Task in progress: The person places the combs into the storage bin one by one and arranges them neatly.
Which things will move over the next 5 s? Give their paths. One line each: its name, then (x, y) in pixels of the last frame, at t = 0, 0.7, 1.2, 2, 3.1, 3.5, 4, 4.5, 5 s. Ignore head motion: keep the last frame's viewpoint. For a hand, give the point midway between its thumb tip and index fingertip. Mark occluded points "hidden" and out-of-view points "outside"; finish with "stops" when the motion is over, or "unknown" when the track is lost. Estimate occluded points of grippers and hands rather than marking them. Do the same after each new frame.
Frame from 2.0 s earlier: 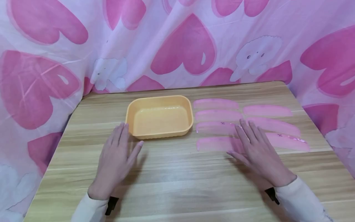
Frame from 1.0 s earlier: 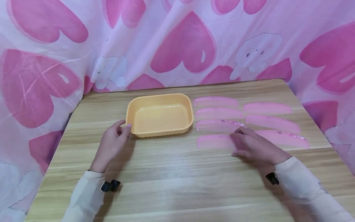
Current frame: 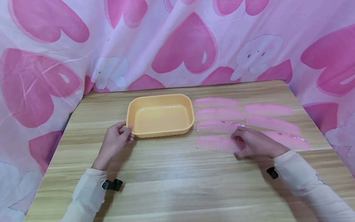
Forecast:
pink comb: (220, 144) (215, 120) (188, 106) (159, 111) (159, 119) stops
right hand: (236, 149) (230, 124) (204, 110) (175, 112) (173, 122) (169, 113) (192, 103) (221, 110) (234, 122)

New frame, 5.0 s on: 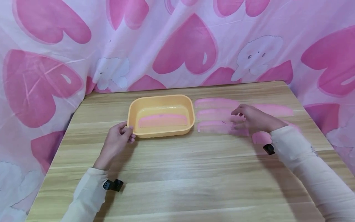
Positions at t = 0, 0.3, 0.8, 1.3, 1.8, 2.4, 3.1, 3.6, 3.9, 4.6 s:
pink comb with flower print: (222, 128) (222, 127) (221, 127) (221, 127) (222, 120) (212, 106) (178, 102) (164, 107) (161, 112) (162, 119)
right hand: (234, 122) (234, 128) (235, 130) (236, 131) (238, 127) (227, 112) (196, 107) (182, 109) (178, 113) (174, 120)

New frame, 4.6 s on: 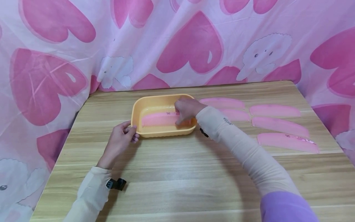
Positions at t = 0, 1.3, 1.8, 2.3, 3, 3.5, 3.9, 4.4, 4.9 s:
pink comb: (233, 115) (233, 115) (233, 115) (233, 115) (226, 115) (226, 116) (225, 116) (223, 107) (222, 101)
right hand: (178, 120) (194, 100) (222, 100) (235, 108) (238, 117) (239, 119) (239, 120) (237, 112) (239, 107)

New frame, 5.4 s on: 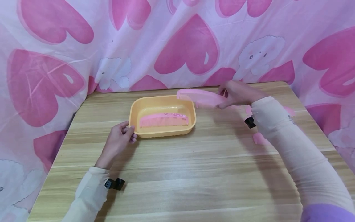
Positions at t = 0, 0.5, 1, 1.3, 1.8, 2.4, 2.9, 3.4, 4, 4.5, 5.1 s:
pink comb: (202, 97) (180, 98) (165, 107) (163, 113) (164, 117) (164, 120) stops
pink comb: (211, 105) (211, 105) (211, 105) (211, 105) (211, 105) (211, 105) (211, 105) (211, 105) (211, 105) (220, 102) (219, 104)
right hand: (220, 102) (200, 103) (184, 109) (181, 114) (179, 119) (181, 120) (183, 105) (205, 102) (224, 104) (229, 104) (230, 107)

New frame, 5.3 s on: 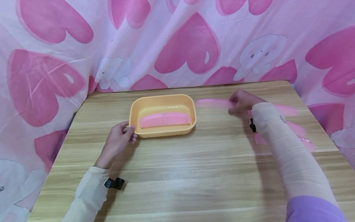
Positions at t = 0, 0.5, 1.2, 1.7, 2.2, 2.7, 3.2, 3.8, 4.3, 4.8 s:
pink comb: (219, 104) (219, 104) (214, 95) (198, 92) (176, 98) (165, 108) (163, 115) (164, 119) stops
right hand: (231, 108) (232, 111) (228, 103) (214, 100) (195, 103) (184, 110) (180, 117) (180, 120) (186, 104) (231, 103)

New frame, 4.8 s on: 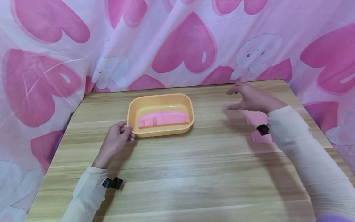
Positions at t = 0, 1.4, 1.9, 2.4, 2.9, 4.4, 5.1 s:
yellow plastic storage bin: (160, 115) (160, 115) (161, 115) (160, 115) (160, 115) (174, 114) (174, 114)
pink comb with flower print: (262, 137) (278, 138) (277, 138) (268, 131) (250, 118) (184, 102) (176, 112)
left hand: (131, 124) (131, 124) (131, 124) (131, 124) (131, 124) (145, 122) (145, 122)
right hand: (228, 102) (285, 141) (282, 142) (273, 134) (256, 121) (191, 104) (182, 113)

